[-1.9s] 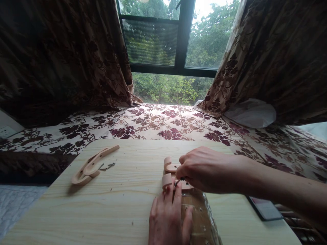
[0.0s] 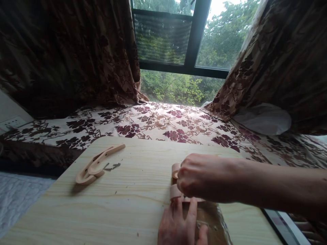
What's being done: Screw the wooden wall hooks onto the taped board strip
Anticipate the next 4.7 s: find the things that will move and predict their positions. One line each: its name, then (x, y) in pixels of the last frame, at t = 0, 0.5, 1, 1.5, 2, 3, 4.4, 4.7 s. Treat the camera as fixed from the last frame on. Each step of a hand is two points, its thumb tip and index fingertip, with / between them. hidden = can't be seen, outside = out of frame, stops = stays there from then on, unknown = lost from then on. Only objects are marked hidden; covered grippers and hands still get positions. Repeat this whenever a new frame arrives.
short black-handled screwdriver: hidden hidden hidden (189, 193) (189, 193) hidden hidden (193, 185)
right hand: (191, 190)/(195, 197) (188, 191)/(194, 199) (188, 194)/(193, 199) (192, 190)/(197, 196) (193, 187)/(195, 193) (194, 183)/(192, 186) (195, 185)/(193, 189) (197, 183)/(192, 187)

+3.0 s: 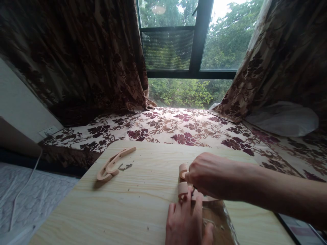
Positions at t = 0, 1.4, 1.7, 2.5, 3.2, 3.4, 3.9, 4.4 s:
left hand: (209, 226)/(200, 196) (205, 221)/(196, 193) (200, 218)/(196, 192) (200, 219)/(196, 193) (200, 219)/(196, 192) (200, 218)/(196, 192) (199, 219)/(196, 192) (203, 222)/(197, 194)

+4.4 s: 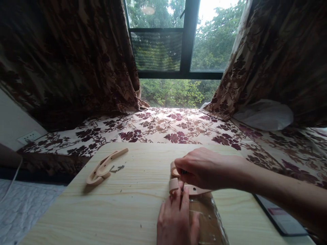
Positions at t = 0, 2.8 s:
short black-handled screwdriver: (183, 172) (197, 165)
right hand: (185, 175)/(188, 178) (191, 170)/(198, 173)

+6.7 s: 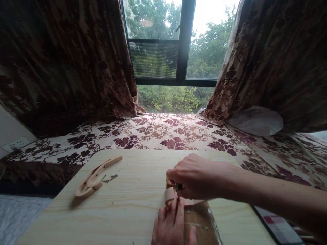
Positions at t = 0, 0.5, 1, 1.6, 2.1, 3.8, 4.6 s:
right hand: (181, 189)/(178, 188) (186, 187)/(186, 190) (187, 188)/(185, 192) (187, 188)/(186, 193) (185, 187)/(184, 194) (185, 187)/(184, 194) (184, 191)/(182, 190)

